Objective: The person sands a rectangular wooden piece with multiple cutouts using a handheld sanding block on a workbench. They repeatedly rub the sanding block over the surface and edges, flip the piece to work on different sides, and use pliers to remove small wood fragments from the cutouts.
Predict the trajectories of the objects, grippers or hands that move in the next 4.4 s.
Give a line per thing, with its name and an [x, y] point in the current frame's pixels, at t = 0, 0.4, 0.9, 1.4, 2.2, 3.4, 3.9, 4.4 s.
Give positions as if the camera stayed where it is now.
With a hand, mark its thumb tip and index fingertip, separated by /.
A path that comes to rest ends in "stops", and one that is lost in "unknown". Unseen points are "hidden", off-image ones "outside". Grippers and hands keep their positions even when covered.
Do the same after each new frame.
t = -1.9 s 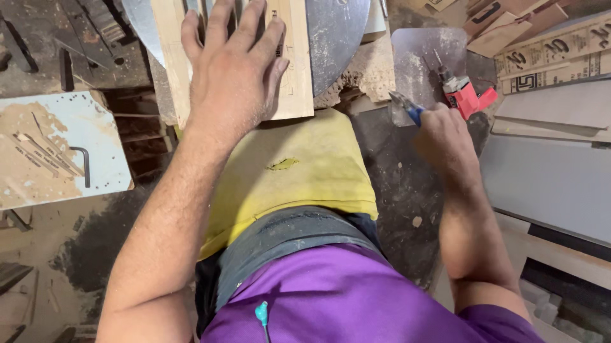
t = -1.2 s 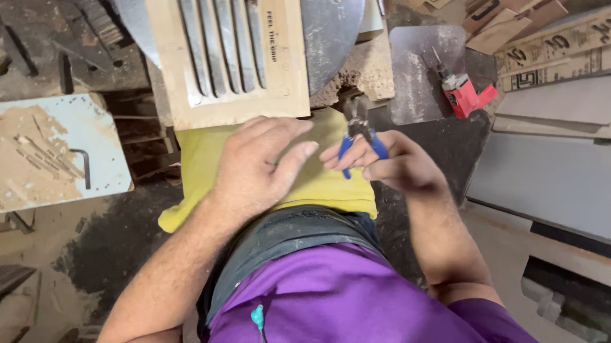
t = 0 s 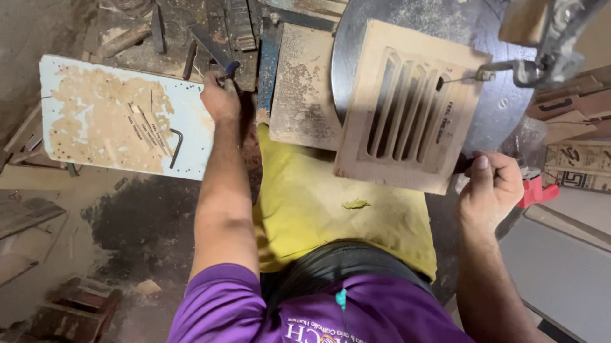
left hand: [229, 81]/[221, 77] [242, 84]/[227, 70] [221, 40]/[215, 28] [311, 232]/[334, 204] [298, 307]/[307, 294] outside [419, 105]/[411, 90] [435, 66]/[424, 54]
right hand: [480, 159]/[476, 158] [475, 163]/[474, 156] [466, 154]/[463, 146] [476, 151]/[465, 144] [473, 152]/[463, 145] [503, 144]/[495, 131] [552, 37]/[539, 42] unknown

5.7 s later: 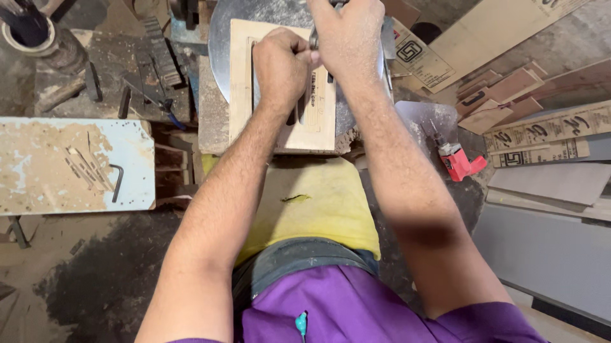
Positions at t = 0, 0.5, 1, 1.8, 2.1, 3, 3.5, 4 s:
slotted wooden panel: [284, 88] [284, 88] [284, 86] [286, 84] [288, 85] [285, 53] stops
metal scroll saw arm: [327, 24] [325, 15] [324, 9] hidden hidden hidden [341, 7] [341, 7]
left hand: [315, 54]/[304, 56] [315, 55]/[304, 59] [317, 56]/[307, 59] [246, 93]/[229, 78] [258, 125]/[260, 131] [246, 100]/[253, 103] [246, 100]/[252, 105] [244, 96]/[248, 101]
right hand: outside/[329, 17] outside outside outside [362, 63]/[364, 59] [358, 51]/[330, 46] [357, 56]/[328, 53] [348, 61]/[324, 55]

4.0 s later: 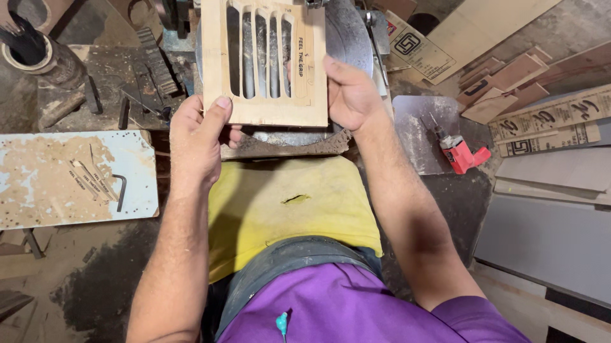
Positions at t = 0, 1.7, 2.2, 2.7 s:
slotted wooden panel: [264, 55] [256, 68] stops
metal scroll saw arm: [316, 3] [318, 9] [311, 21] [306, 27]
left hand: [222, 99]/[228, 104] [301, 62]/[287, 24] [303, 54]/[295, 37] [285, 57]/[288, 58]
right hand: [327, 58]/[304, 53] [328, 20]/[335, 4] outside outside

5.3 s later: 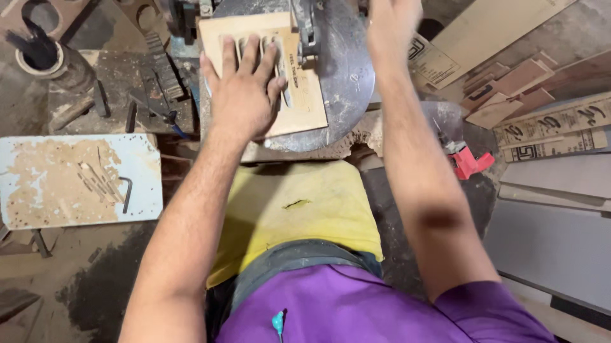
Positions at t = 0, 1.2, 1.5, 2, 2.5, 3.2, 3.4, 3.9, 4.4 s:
slotted wooden panel: [263, 74] [335, 77] [327, 59] [324, 61] stops
left hand: [286, 80]/[272, 44] [289, 111]/[277, 102] [294, 106]/[285, 62] [284, 98]/[284, 63] stops

